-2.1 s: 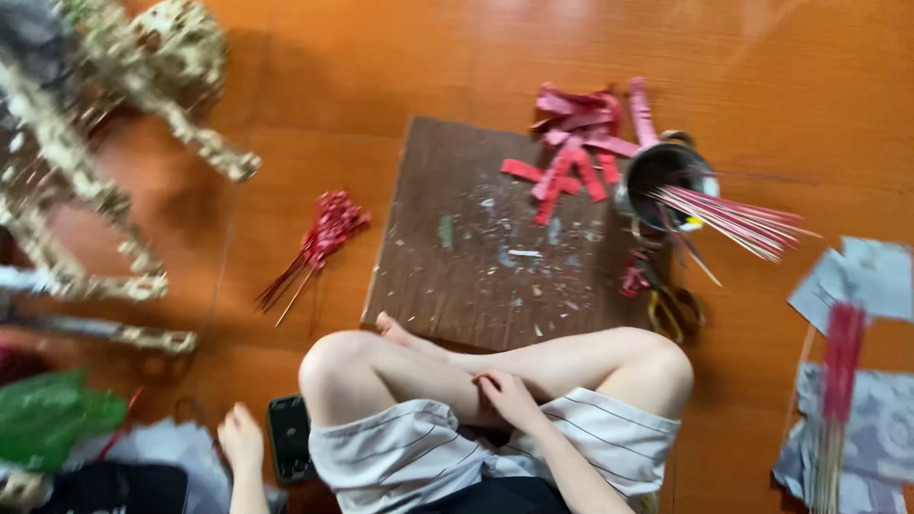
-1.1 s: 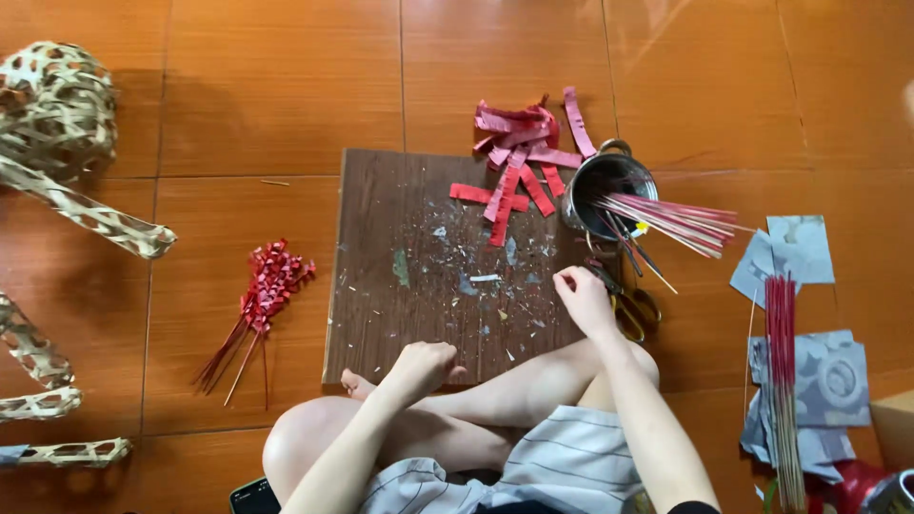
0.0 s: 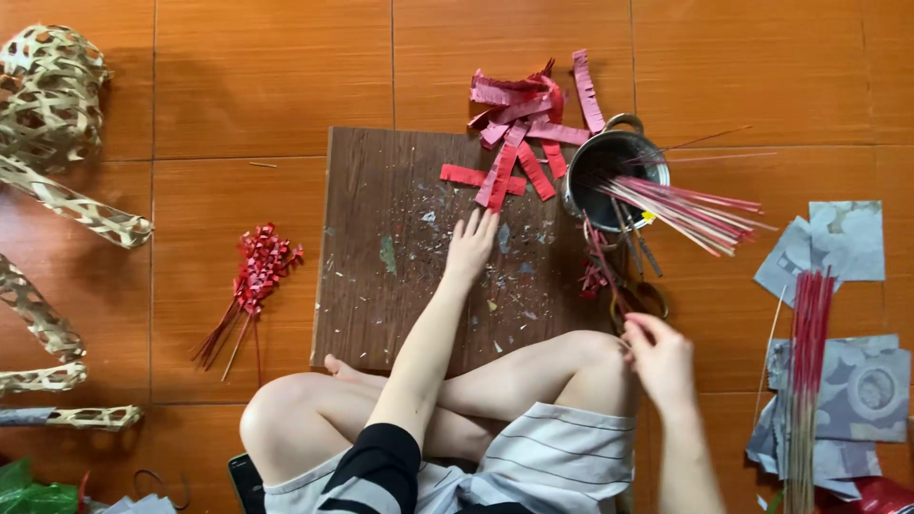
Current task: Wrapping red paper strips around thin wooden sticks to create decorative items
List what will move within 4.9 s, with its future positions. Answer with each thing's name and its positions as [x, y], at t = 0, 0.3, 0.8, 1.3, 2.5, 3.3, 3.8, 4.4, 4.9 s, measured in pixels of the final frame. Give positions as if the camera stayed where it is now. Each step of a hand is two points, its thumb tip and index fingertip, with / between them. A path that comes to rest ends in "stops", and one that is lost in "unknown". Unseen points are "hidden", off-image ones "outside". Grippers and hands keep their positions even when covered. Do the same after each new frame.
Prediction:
thin wooden stick: [607, 271] [625, 245] [606, 247] [599, 239] [548, 129] [455, 315] [435, 304] [401, 325] [400, 331]
red fringed paper strip: [500, 186] [500, 186] [499, 191] [450, 255] [388, 277] [403, 311] [385, 296] [363, 315] [359, 307]
pink fringed paper strip: [498, 170] [498, 170] [498, 170] [498, 170] [506, 199] [495, 188] stops
left hand: [487, 235]/[496, 214] [490, 232]/[496, 224] [489, 236]/[494, 234] [441, 261]/[439, 258] [356, 309]/[359, 303] [383, 317]/[385, 301] [363, 304]/[363, 293] [352, 305]/[347, 289] [337, 308]/[344, 292]
right hand: [631, 326]/[628, 318] [634, 310]/[631, 302] [622, 307]/[620, 298] [615, 298]/[614, 284] [522, 180]/[533, 173] [471, 367]/[462, 356] [473, 369]/[462, 358] [464, 372]/[453, 363] [468, 374]/[461, 360]

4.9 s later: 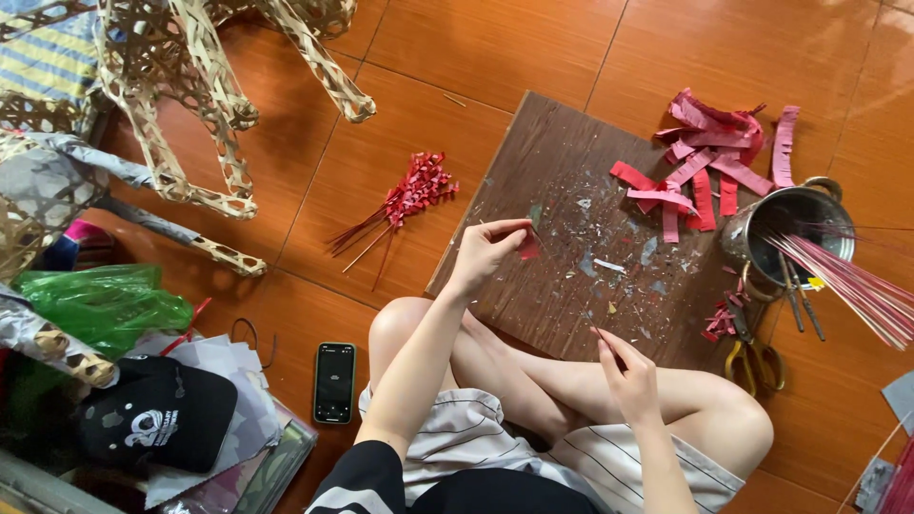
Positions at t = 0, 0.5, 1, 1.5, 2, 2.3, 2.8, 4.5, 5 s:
thin wooden stick: [561, 280] [563, 283] [562, 283] [561, 287] [564, 285] [565, 287] [567, 294] [547, 256] [547, 259]
red fringed paper strip: [528, 244] [525, 247] [529, 256] [531, 272] [531, 265] [532, 267] [544, 262] [531, 220] [533, 216]
left hand: [525, 234]/[531, 223] [522, 235]/[530, 226] [529, 233]/[537, 224] [527, 242]/[538, 232] [533, 239]/[540, 231] [534, 241]/[538, 225] [534, 235]/[523, 239] [529, 217]/[527, 209] [526, 214]/[525, 206]

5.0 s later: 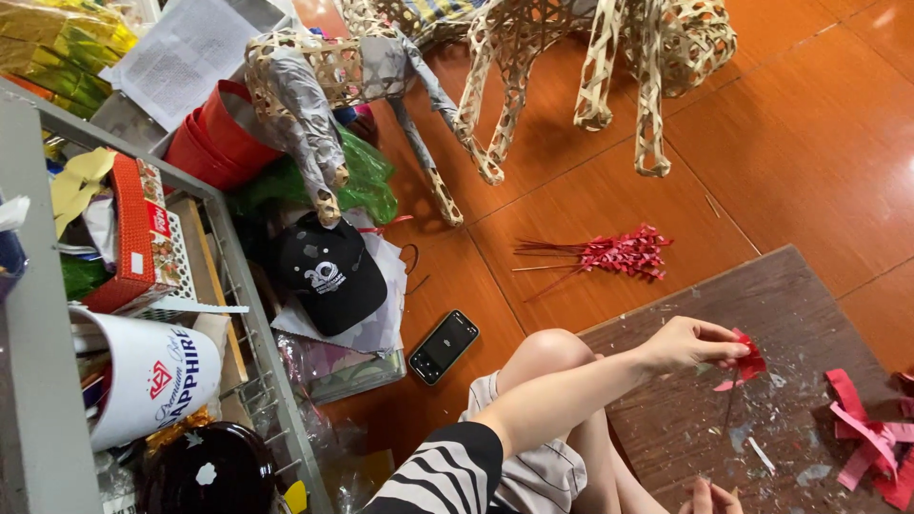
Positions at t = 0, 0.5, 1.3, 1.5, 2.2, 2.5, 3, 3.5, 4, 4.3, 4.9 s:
thin wooden stick: [730, 404] [727, 399] [708, 395] [706, 388] [706, 391] [712, 383] [717, 381] [719, 372] [732, 367] [737, 372] [737, 374]
red fringed paper strip: [745, 358] [739, 345] [732, 352] [729, 350] [738, 360] [742, 368] [744, 363] [739, 361] [746, 360] [754, 355] [755, 354]
left hand: [743, 351]/[741, 343] [742, 348]/[750, 342] [729, 344]/[729, 346] [729, 346]/[726, 347] [740, 355]/[735, 356] [744, 357]/[739, 357] [748, 361]/[742, 361] [748, 376]/[740, 377] [754, 380]/[750, 380] [756, 368]/[757, 385] [754, 377]/[755, 382]

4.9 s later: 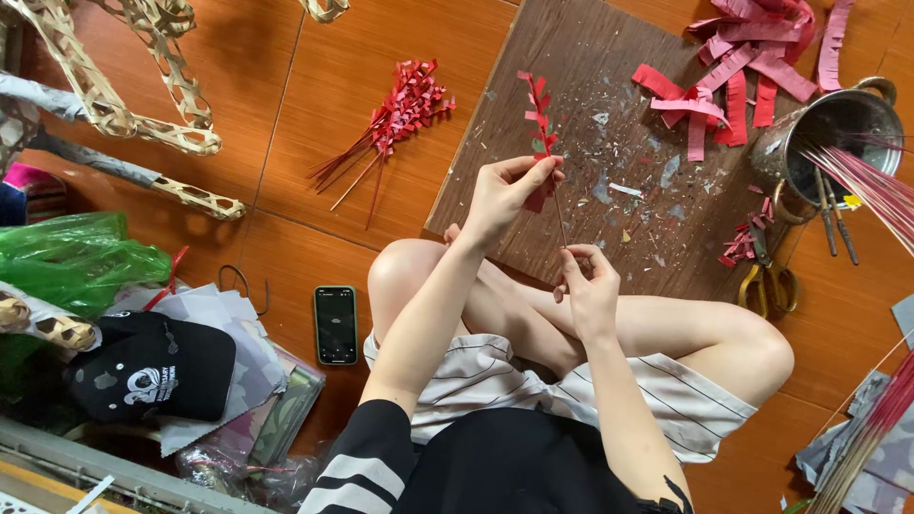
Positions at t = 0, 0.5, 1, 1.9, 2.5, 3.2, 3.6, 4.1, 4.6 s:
red fringed paper strip: [541, 137] [542, 135] [538, 132] [546, 145] [539, 143] [542, 140] [548, 137] [553, 143] [560, 137]
left hand: [553, 161]/[559, 163] [553, 160]/[556, 167] [548, 163]/[535, 152] [556, 169]/[558, 175] [561, 172]/[561, 173] [570, 180]/[566, 173] [570, 182]/[564, 172] [568, 183]/[562, 180] [577, 192]/[574, 193]
right hand: [565, 255]/[563, 254] [565, 258]/[568, 259] [566, 254]/[575, 252] [571, 253]/[576, 251] [582, 247]/[584, 252] [581, 246]/[582, 248] [575, 247]/[584, 247] stops

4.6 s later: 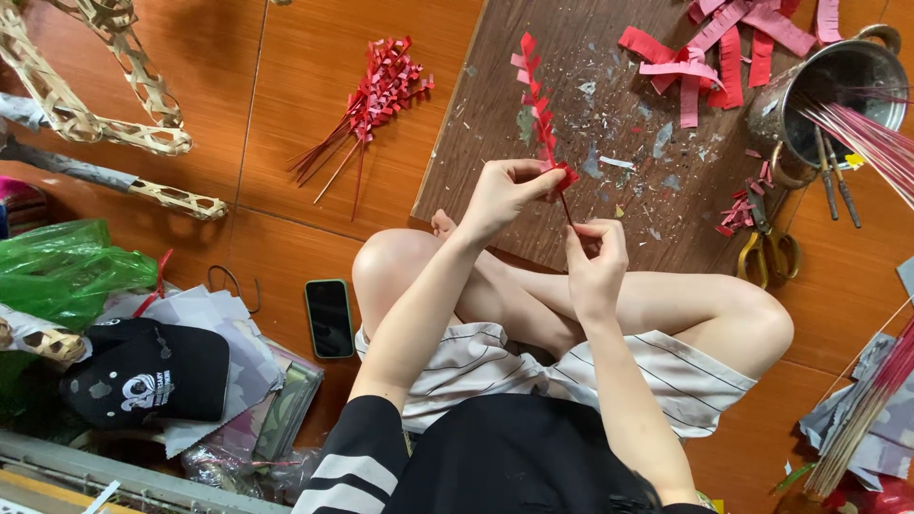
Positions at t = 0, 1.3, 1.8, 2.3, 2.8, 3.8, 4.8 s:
thin wooden stick: [547, 137] [562, 173] [567, 165] [561, 155] [538, 141] [548, 152] [542, 147]
red fringed paper strip: [541, 114] [521, 140] [528, 134] [511, 129] [474, 128] [482, 129] [474, 127]
thin wooden stick: hidden hidden [831, 157] [817, 169] [638, 212] [607, 204] [610, 204]
left hand: [563, 173]/[560, 174] [568, 170]/[568, 173] [587, 169]/[574, 170] [580, 153]/[568, 152] [527, 138]/[530, 134] [530, 142]/[529, 155] [531, 134]/[526, 144]
right hand: [571, 227]/[580, 230] [889, 177]/[897, 171] [845, 190]/[855, 191] [850, 242]/[844, 234] [708, 288]/[692, 271] [693, 269]/[677, 248] [688, 267]/[672, 253]

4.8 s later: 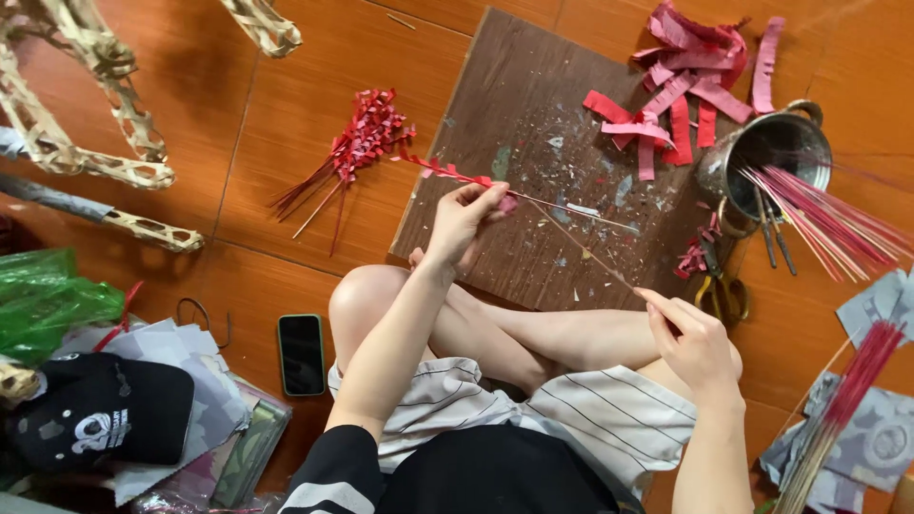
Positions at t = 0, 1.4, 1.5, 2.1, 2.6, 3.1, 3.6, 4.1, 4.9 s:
thin wooden stick: [520, 194] [503, 176] [509, 169] [506, 172] [503, 166] [510, 159] [536, 165] [544, 172] [564, 175]
red fringed paper strip: [457, 174] [476, 154] [490, 147] [494, 154] [490, 142] [502, 132] [540, 127] [551, 140] [581, 148]
left hand: [509, 183]/[504, 191] [506, 183]/[519, 181] [508, 189]/[527, 182] [533, 212]/[531, 213] [536, 207]/[537, 209] [535, 207]/[537, 207] [536, 211]/[542, 210] [539, 217]/[544, 214] [534, 235]/[536, 227]
right hand: [652, 307]/[638, 294] [564, 238]/[555, 228] [567, 241]/[560, 231] [550, 256]/[547, 247] [553, 247]/[547, 242] [538, 249]/[541, 248] [529, 277]/[520, 275] [519, 273]/[526, 270] [505, 268]/[515, 260]

